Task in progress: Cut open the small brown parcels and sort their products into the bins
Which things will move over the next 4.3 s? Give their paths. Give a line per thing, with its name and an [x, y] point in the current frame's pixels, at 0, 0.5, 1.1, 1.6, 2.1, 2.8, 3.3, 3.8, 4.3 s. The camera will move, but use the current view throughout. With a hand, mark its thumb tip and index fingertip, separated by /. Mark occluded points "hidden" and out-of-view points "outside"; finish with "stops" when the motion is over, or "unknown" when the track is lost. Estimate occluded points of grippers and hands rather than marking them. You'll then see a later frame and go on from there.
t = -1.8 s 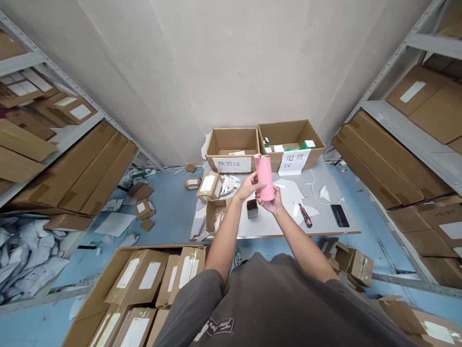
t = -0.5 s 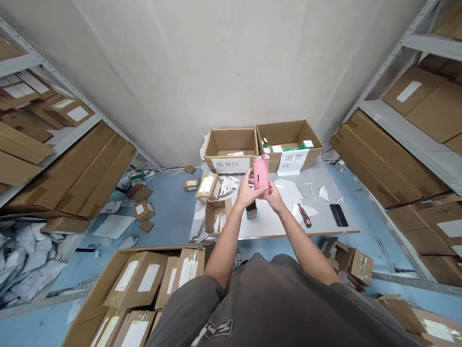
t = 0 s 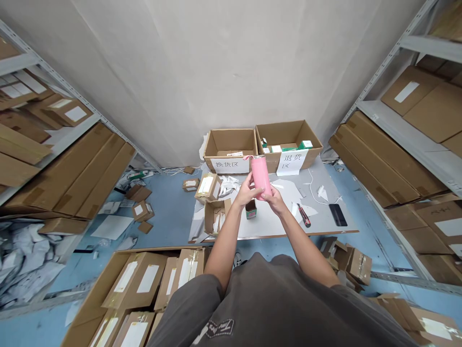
pink tumbler bottle: [261, 178] [258, 179] [256, 179] [255, 181] [256, 181] [250, 194] [250, 197] [252, 199] [253, 204]
left hand: [266, 188]/[259, 169] [262, 188]/[258, 171] [261, 188]/[256, 170] [261, 187]/[255, 170] [261, 191]/[250, 169] [250, 185]/[249, 174] [249, 195]/[248, 184] [253, 200]/[253, 190] [252, 209]/[255, 201]
right hand: [260, 195]/[260, 186] [260, 194]/[259, 186] [256, 194]/[257, 186] [253, 198]/[256, 188] [250, 199]/[257, 189] [253, 211]/[258, 193] [254, 215]/[258, 196] [251, 214]/[253, 200] [253, 212]/[254, 201]

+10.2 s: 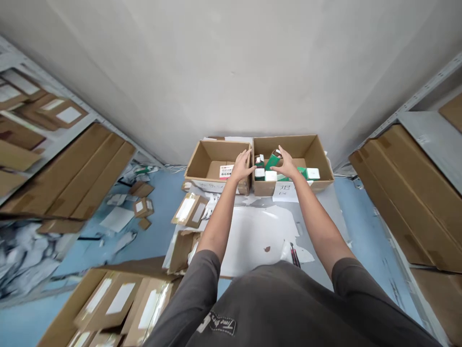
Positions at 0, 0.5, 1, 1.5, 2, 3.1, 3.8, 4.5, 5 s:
opened small brown carton with paper filling: [185, 253] [185, 253] [188, 262] [195, 259] [213, 266] outside hidden hidden hidden
left hand: [255, 167]/[251, 150] [203, 220]/[197, 201] [183, 280]/[185, 258] [185, 284]/[190, 276] [197, 292]/[204, 290] outside [328, 327]/[331, 303] outside/[94, 335] outside
right hand: [269, 169]/[277, 146] [220, 217]/[224, 192] [195, 275]/[198, 249] [201, 280]/[201, 274] [218, 290]/[218, 283] outside [372, 346]/[389, 330] [155, 301]/[149, 279] [136, 323]/[121, 306]

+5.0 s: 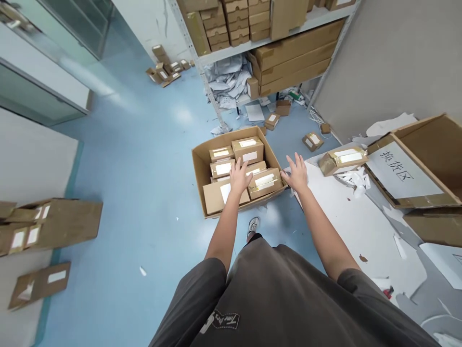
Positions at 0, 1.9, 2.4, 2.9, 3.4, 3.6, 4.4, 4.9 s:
taped brown parcel with white label: [264, 182] [260, 173] [259, 169] [271, 157] [344, 196] [357, 215] [354, 218] [356, 213]
left hand: [252, 174]/[248, 162] [248, 166]/[246, 168] [247, 167]/[245, 166] [254, 152]/[252, 148] [330, 183]/[330, 172] [343, 200]/[346, 190] [329, 205]/[341, 200] [342, 205]/[347, 195]
right hand: [283, 173]/[287, 156] [264, 181]/[270, 169] [268, 180]/[271, 166] [282, 172]/[286, 156] [342, 215]/[363, 206] [350, 232]/[371, 227] [341, 234]/[361, 236] [343, 232]/[368, 234]

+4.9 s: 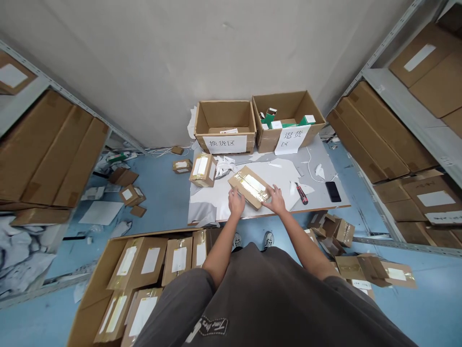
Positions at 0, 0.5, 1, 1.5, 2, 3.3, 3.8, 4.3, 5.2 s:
taped brown parcel with white label: [250, 187] [252, 186] [252, 185] [253, 186] [255, 182] [256, 192] [257, 185] [256, 184] [253, 177]
left hand: [242, 194]/[236, 186] [253, 209]/[248, 192] [247, 208]/[247, 194] [247, 200]/[245, 188] [252, 182]/[245, 171] [245, 182]/[244, 173] [252, 195]/[247, 185] [250, 197]/[249, 187] [247, 192]/[243, 180]
right hand: [262, 202]/[267, 186] [264, 210]/[263, 190] [261, 206]/[261, 192] [262, 196]/[261, 186] [261, 175]/[263, 167] [261, 177]/[262, 168] [266, 194]/[267, 182] [265, 195]/[263, 186] [263, 191]/[261, 179]

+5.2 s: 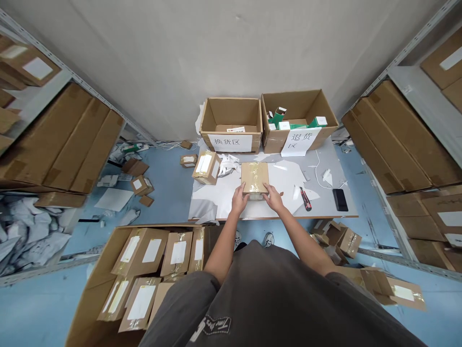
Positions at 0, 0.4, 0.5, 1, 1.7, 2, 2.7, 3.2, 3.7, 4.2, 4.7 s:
taped brown parcel with white label: [255, 179] [255, 197] [254, 196] [255, 188] [255, 183] [256, 185] [256, 187] [255, 187] [254, 188] [247, 191] [250, 189]
red and black utility knife: [305, 200] [305, 200] [305, 200] [305, 200] [306, 197] [302, 198] [303, 194] [290, 177] [262, 172] [243, 181] [245, 181]
left hand: [248, 195]/[245, 182] [246, 181]/[242, 172] [246, 180]/[242, 171] [245, 189]/[243, 179] [260, 195]/[259, 185] [256, 205]/[253, 194] [258, 206]/[253, 196] [254, 200]/[253, 191] [248, 185]/[246, 172] [241, 190]/[233, 180] [244, 188]/[234, 179]
right hand: [264, 195]/[263, 183] [263, 180]/[263, 174] [262, 178]/[263, 173] [265, 183]/[268, 172] [311, 201]/[318, 193] [305, 201]/[308, 197] [303, 199]/[305, 196] [286, 180]/[291, 176] [258, 176]/[261, 170] [243, 185]/[240, 176] [246, 185]/[242, 179]

